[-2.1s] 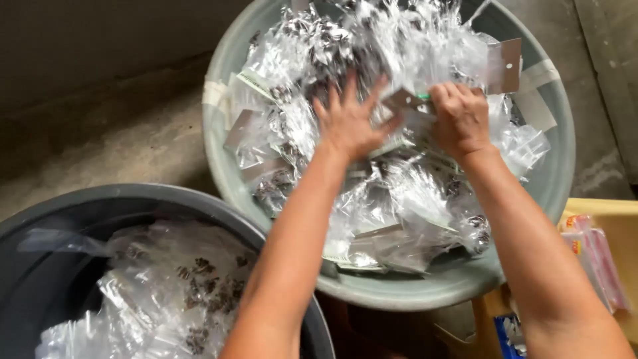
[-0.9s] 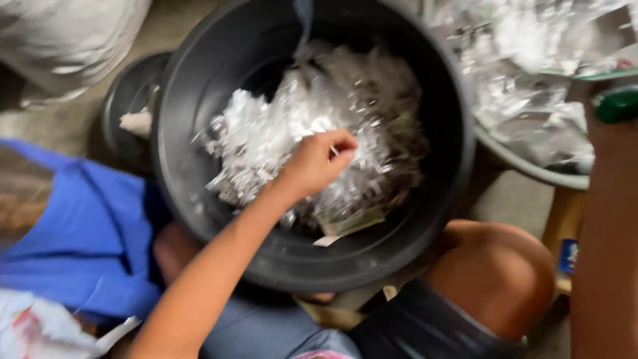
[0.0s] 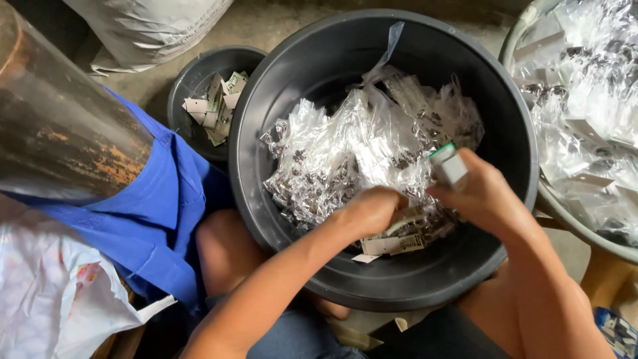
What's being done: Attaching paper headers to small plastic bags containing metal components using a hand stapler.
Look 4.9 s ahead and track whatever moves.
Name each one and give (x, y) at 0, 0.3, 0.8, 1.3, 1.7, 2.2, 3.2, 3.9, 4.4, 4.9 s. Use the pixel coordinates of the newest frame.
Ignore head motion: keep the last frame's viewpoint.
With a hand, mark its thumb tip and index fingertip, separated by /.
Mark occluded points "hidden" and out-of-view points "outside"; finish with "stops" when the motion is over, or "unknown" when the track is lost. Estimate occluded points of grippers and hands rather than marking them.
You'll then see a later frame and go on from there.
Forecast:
green and white stapler: (449, 167) (486, 139) (548, 135) (514, 140) (548, 137) (490, 111) (544, 147) (483, 125) (519, 120) (521, 128)
folded paper header card: (407, 217) (429, 158) (469, 134) (442, 138) (470, 129) (438, 119) (459, 151) (437, 168) (453, 144) (437, 155)
small clear bag of metal parts: hidden hidden hidden (358, 89) (359, 102) (415, 78) (429, 180) (437, 175) (440, 172) (425, 183)
left hand: (388, 218)/(402, 214) (401, 115)/(404, 120) (336, 107)/(333, 120) (360, 101)/(343, 99) (345, 122)/(348, 107) (413, 106)/(406, 82) (440, 158)/(463, 138) (447, 180)/(438, 170) (462, 155)/(454, 143) (441, 166)/(433, 159)
right hand: (432, 185)/(444, 170) (450, 157)/(470, 141) (504, 133)/(512, 128) (475, 141)/(484, 138) (502, 134)/(510, 132) (457, 120)/(480, 108) (485, 146)/(520, 133) (474, 100)/(469, 130) (552, 84)/(525, 104) (534, 92)/(524, 109)

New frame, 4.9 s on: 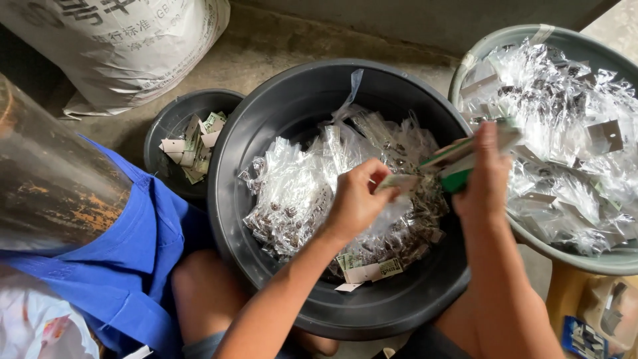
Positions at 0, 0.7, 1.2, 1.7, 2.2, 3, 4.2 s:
green and white stapler: (467, 157) (527, 163) (496, 162) (444, 163) (483, 172) (421, 158) (508, 167)
folded paper header card: (399, 183) (463, 153) (435, 155) (394, 158) (412, 173) (389, 193) (453, 147)
small clear bag of metal parts: (391, 209) (431, 162) (413, 176) (387, 184) hidden hidden hidden
small clear bag of metal parts: hidden (342, 141) (353, 122) (385, 113) (389, 196) hidden (410, 163)
left hand: (403, 193)/(396, 187) (342, 135)/(328, 139) (344, 130)/(337, 141) (371, 137)/(360, 143) (394, 178)/(404, 180) (395, 205)/(388, 198) (316, 191)/(315, 190)
right hand: (471, 127)/(467, 140) (487, 159)/(504, 160) (460, 161)/(461, 156) (419, 161)/(434, 153) (427, 174)/(439, 165) (406, 138)/(409, 163) (474, 159)/(493, 159)

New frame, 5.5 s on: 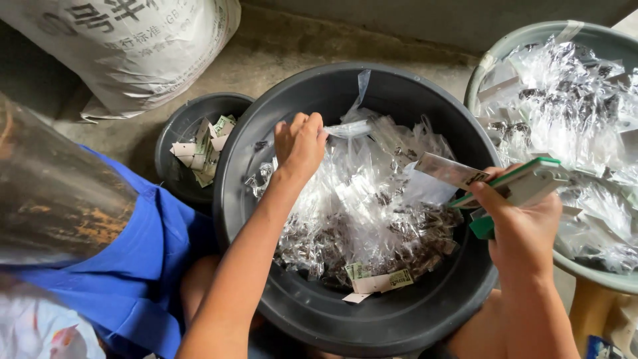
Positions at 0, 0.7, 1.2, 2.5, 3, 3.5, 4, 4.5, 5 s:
green and white stapler: (513, 189) (435, 176) (477, 212) (449, 171) (448, 170) (438, 176) (474, 180) (436, 181) (431, 179)
folded paper header card: (451, 172) (423, 188) (389, 209) (388, 203) (392, 210) (391, 208) (379, 204) (396, 211) (396, 216)
small clear bag of metal parts: (344, 135) (387, 159) (379, 247) (386, 238) (390, 243) (389, 240) (373, 235) (393, 245) (397, 248)
left hand: (324, 134)/(318, 136) (353, 206)/(358, 194) (415, 229)/(423, 216) (382, 214)/(375, 213) (395, 224)/(386, 213) (396, 222)/(387, 216) (375, 215)/(364, 208) (401, 219)/(391, 215) (411, 229)/(400, 222)
right hand: (477, 185)/(491, 179) (397, 177)/(410, 172) (419, 218)/(452, 198) (441, 144)/(436, 168) (429, 146)/(431, 176) (442, 150)/(433, 169) (501, 155)/(476, 173) (453, 151)/(434, 174) (417, 152)/(419, 180)

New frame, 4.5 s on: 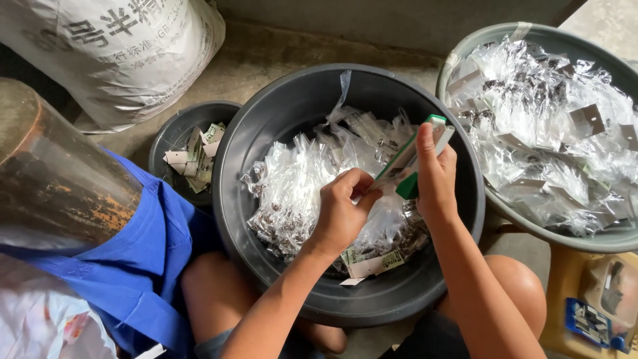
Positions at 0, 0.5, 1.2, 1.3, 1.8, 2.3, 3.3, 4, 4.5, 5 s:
green and white stapler: (414, 157) (410, 158) (430, 180) (430, 180) (429, 180) (403, 185) (431, 176) (500, 139) (529, 123) (543, 156)
folded paper header card: (382, 186) (382, 193) (381, 174) (381, 173) (377, 172) (369, 180) (388, 195) (479, 147) (520, 125) (522, 126)
folded paper header card: hidden hidden hidden hidden hidden hidden (367, 268) (367, 268) (372, 269) (375, 255)
small clear bag of metal parts: (382, 217) (385, 222) (377, 207) (377, 206) (375, 204) (371, 207) (382, 224) hidden hidden hidden
left hand: (387, 194)/(377, 190) (397, 202)/(386, 197) (380, 183)/(358, 173) (381, 183)/(361, 172) (384, 197)/(361, 170) (352, 200)/(351, 195) (399, 221)/(404, 177) (377, 247)/(380, 243) (365, 273)/(363, 260) (370, 253)/(368, 254)
right hand: (425, 127)/(412, 151) (396, 134)/(400, 160) (396, 185)/(410, 174) (400, 187)/(412, 175) (396, 189)/(407, 177) (393, 188)/(403, 177) (404, 195)/(412, 181) unknown

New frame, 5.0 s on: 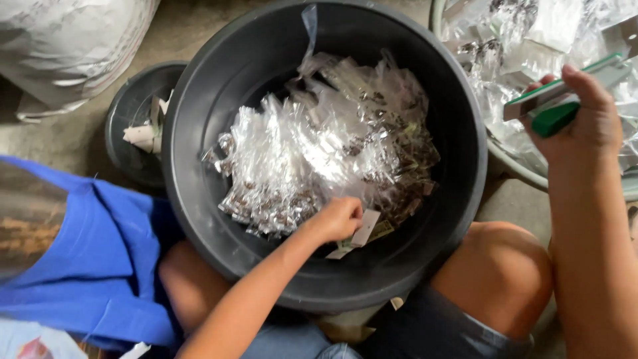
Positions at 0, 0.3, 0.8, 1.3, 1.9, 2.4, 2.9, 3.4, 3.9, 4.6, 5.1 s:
green and white stapler: (563, 98) (475, 125) (369, 187) (455, 90) (364, 135) (419, 148) (423, 150) (397, 126) (429, 120) (479, 108) (418, 122)
folded paper header card: (365, 226) (355, 217) (331, 146) (381, 93) (327, 150) (296, 177) (346, 183) (357, 182) (351, 137) (403, 113) (355, 137)
small clear bag of metal parts: hidden hidden hidden hidden (318, 116) (329, 152) (333, 238) (366, 219) (344, 185) (382, 140) (357, 161)
small clear bag of metal parts: hidden hidden hidden hidden hidden hidden hidden hidden hidden (291, 138) (287, 103)
left hand: (360, 222)/(358, 224) (349, 220)/(345, 223) (329, 151)/(321, 125) (284, 105)/(267, 107) (298, 119)/(295, 115) (331, 172)/(315, 115) (337, 188)/(339, 167) (368, 187)/(355, 184) (362, 148)/(349, 139) (284, 138)/(286, 144) (266, 98)/(264, 95)
right hand: (561, 70)/(563, 75) (441, 131)/(451, 120) (372, 176)/(368, 169) (412, 107)/(420, 96) (351, 149)/(363, 139) (359, 163)/(388, 144) (388, 151)/(404, 124) (378, 106)/(382, 132) (388, 125)/(402, 107) (435, 115)/(453, 109) (386, 139)/(396, 125)

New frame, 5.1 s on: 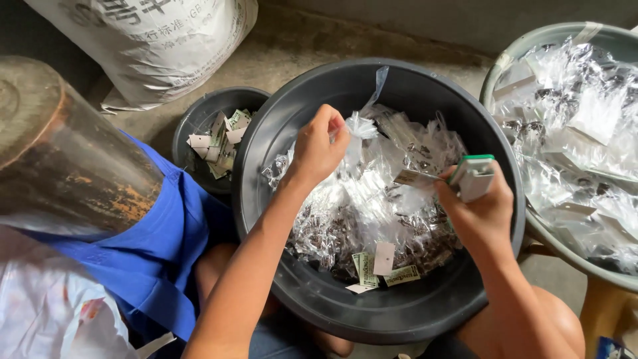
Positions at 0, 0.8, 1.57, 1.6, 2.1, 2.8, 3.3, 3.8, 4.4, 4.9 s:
green and white stapler: (474, 177) (484, 184) (494, 189) (494, 189) (485, 193) (433, 172) (538, 160) (550, 170) (524, 176) (443, 171)
folded paper header card: (417, 178) (410, 182) (406, 202) (405, 203) (407, 204) (400, 201) (380, 143) (484, 151) (460, 165) (406, 166)
small clear bag of metal parts: (357, 140) (402, 177) (402, 208) (405, 211) (389, 241) (391, 244) (371, 188) (454, 175) (438, 185) hidden
small clear bag of metal parts: hidden hidden hidden hidden hidden hidden hidden hidden (337, 162) (394, 128)
left hand: (340, 132)/(339, 129) (395, 203)/(378, 149) (398, 230)/(393, 179) (402, 229)/(402, 189) (391, 223)/(396, 207) (405, 217)/(395, 206) (372, 153)/(376, 149) (383, 120)/(390, 122) (333, 154)/(328, 153) (383, 170)/(371, 159)
right hand: (441, 185)/(453, 175) (438, 184)/(456, 177) (437, 201)/(452, 192) (437, 202)/(451, 193) (432, 200)/(445, 189) (418, 152)/(423, 172) (538, 131)/(526, 140) (506, 162)/(528, 163) (482, 175)/(497, 169) (410, 174)/(426, 166)

